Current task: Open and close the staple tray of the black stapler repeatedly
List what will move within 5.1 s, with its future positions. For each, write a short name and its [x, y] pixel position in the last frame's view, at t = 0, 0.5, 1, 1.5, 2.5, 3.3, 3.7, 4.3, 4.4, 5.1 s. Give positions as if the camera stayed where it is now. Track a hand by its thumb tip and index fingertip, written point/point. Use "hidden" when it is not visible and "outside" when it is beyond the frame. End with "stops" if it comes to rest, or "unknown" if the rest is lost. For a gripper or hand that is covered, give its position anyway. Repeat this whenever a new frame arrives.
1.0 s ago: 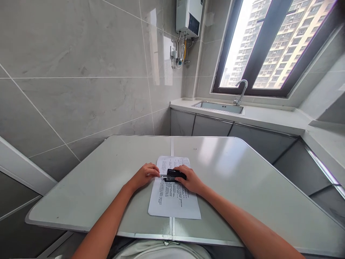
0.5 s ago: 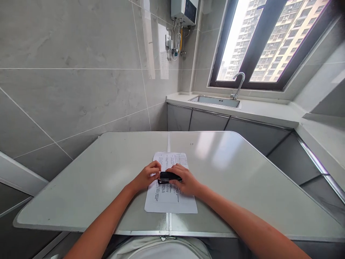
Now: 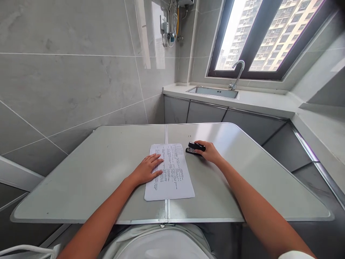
black stapler with orange button: [196, 148] [185, 155] [186, 155] [185, 155] [185, 156] [196, 153] [197, 152] [165, 161] [171, 161] [191, 163]
printed white paper sheets: [169, 171] [169, 171] [169, 171] [169, 171] [169, 171] [169, 171] [169, 171] [172, 175] [180, 174] [197, 176]
left hand: [162, 172]/[164, 161] [162, 173]/[165, 163] [162, 176]/[164, 164] [162, 176]/[164, 164] [162, 176]/[164, 164] [162, 176]/[163, 165] [162, 173]/[162, 164] [145, 153]/[146, 156] [145, 154]/[146, 156] [141, 153]/[139, 161]
right hand: [196, 149]/[193, 144] [186, 158]/[179, 151] [186, 157]/[178, 151] [186, 157]/[176, 152] [186, 158]/[175, 154] [197, 155]/[189, 149] [200, 156]/[198, 153] [167, 166]/[166, 163] [174, 165]/[174, 162] [200, 145]/[204, 149]

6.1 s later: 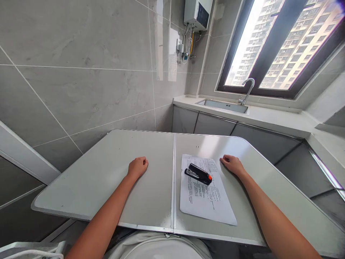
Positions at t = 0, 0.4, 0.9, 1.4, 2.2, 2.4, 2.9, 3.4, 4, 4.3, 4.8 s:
black stapler with orange button: [199, 174] [199, 174] [199, 174] [191, 183] [151, 178] [147, 175] stops
printed white paper sheets: [204, 189] [204, 189] [204, 189] [197, 199] [152, 192] [148, 190] stops
small strip of staples: [197, 147] [197, 147] [197, 147] [197, 147] [197, 147] [197, 147] [196, 148] [182, 146] [155, 146] stops
left hand: [146, 161]/[145, 166] [146, 161]/[144, 166] [146, 161]/[144, 166] [146, 162]/[144, 167] [128, 148]/[125, 156] [132, 148]/[128, 156] [145, 159]/[139, 163] [144, 159]/[140, 163] [144, 159]/[140, 163] [144, 157]/[145, 159] [144, 158]/[147, 157]
right hand: [220, 159]/[226, 163] [221, 159]/[226, 163] [201, 158]/[200, 159] [182, 174]/[174, 170] [146, 169]/[139, 168] [142, 168]/[136, 166] [198, 147]/[195, 145] [184, 146]/[180, 146] [158, 146]/[155, 146] [170, 150]/[165, 147] [183, 156]/[180, 156]

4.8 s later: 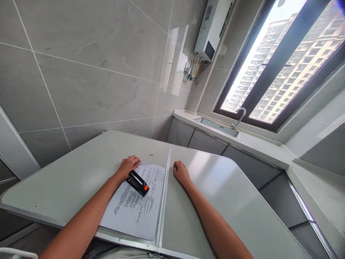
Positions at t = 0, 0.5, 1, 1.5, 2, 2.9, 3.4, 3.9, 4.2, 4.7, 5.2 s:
black stapler with orange button: [138, 183] [137, 182] [138, 181] [139, 182] [156, 184] [165, 185] [165, 185] [165, 184] [164, 184] [164, 182] [168, 178]
printed white paper sheets: [137, 199] [137, 196] [138, 194] [138, 197] [159, 200] [168, 198] stops
left hand: [138, 164]/[141, 164] [134, 163]/[137, 163] [134, 161]/[136, 161] [136, 162]/[139, 158] [146, 173]/[148, 174] [154, 189]/[158, 182] [154, 188]/[154, 185] [154, 188]/[153, 184] [153, 188]/[155, 182] [154, 167]/[161, 170] [156, 172]/[160, 172]
right hand: [177, 168]/[174, 168] [162, 174]/[164, 173] [160, 185]/[160, 180] [161, 185]/[158, 185] [179, 188]/[176, 188] [168, 190]/[171, 189] [176, 181]/[178, 190] [174, 182]/[174, 185] [165, 188]/[163, 182] [171, 187]/[163, 183] [174, 181]/[166, 179]

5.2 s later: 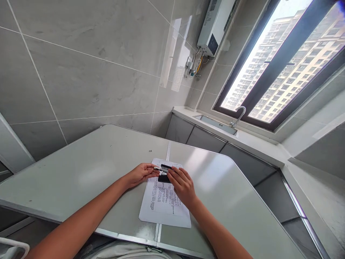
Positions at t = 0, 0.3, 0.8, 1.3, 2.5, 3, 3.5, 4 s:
left hand: [155, 169]/[159, 168] [155, 169]/[160, 170] [150, 160]/[150, 164] [156, 169]/[160, 168] [153, 158]/[156, 152] [144, 162]/[149, 165] [155, 172]/[155, 170] [158, 175]/[159, 173]
right hand: [173, 178]/[165, 175] [171, 181]/[163, 178] [168, 184]/[166, 177] [168, 179]/[167, 174] [190, 161]/[189, 161] [190, 161]/[187, 162] [185, 166]/[181, 168] [169, 183]/[167, 175]

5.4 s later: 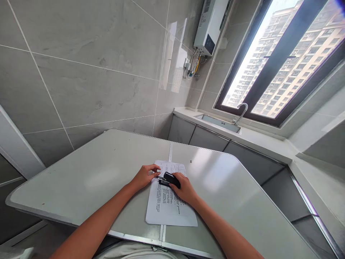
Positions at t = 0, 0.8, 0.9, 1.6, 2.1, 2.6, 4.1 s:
black stapler with orange button: [170, 180] [170, 180] [170, 180] [170, 183] [179, 173] [195, 179] [186, 175]
left hand: [160, 173]/[162, 170] [160, 181]/[161, 178] [160, 180]/[162, 178] [157, 181]/[160, 181] [162, 179]/[163, 175] [162, 185]/[164, 174] [162, 187]/[165, 177]
right hand: [171, 184]/[170, 177] [171, 184]/[170, 177] [171, 184]/[170, 177] [169, 187]/[169, 182] [179, 175]/[179, 170] [196, 182]/[194, 178] [187, 176]/[181, 171]

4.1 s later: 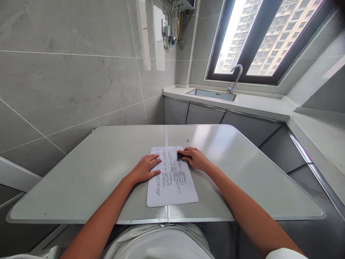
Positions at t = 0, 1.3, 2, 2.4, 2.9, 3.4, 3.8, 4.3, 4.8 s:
black stapler with orange button: [184, 155] [194, 153] [171, 164] [193, 164] [195, 166] [195, 166] [195, 166] [186, 175] [167, 174]
printed white paper sheets: [170, 176] [170, 176] [177, 178] [200, 177] [200, 178] [200, 178] [200, 178] [193, 188] [170, 188]
left hand: [161, 172]/[163, 162] [160, 172]/[162, 162] [149, 157]/[150, 157] [150, 158]/[151, 159] [143, 157]/[143, 158] [143, 155]/[142, 157] [143, 157]/[143, 158] [143, 159]/[145, 159] [143, 154]/[142, 156]
right hand: [184, 157]/[177, 153] [199, 157]/[197, 154] [174, 170]/[176, 168] [195, 170]/[196, 167] [212, 146]/[213, 150] [212, 147]/[214, 151] [190, 153]/[186, 152] [175, 165]/[167, 159] [161, 163]/[155, 157]

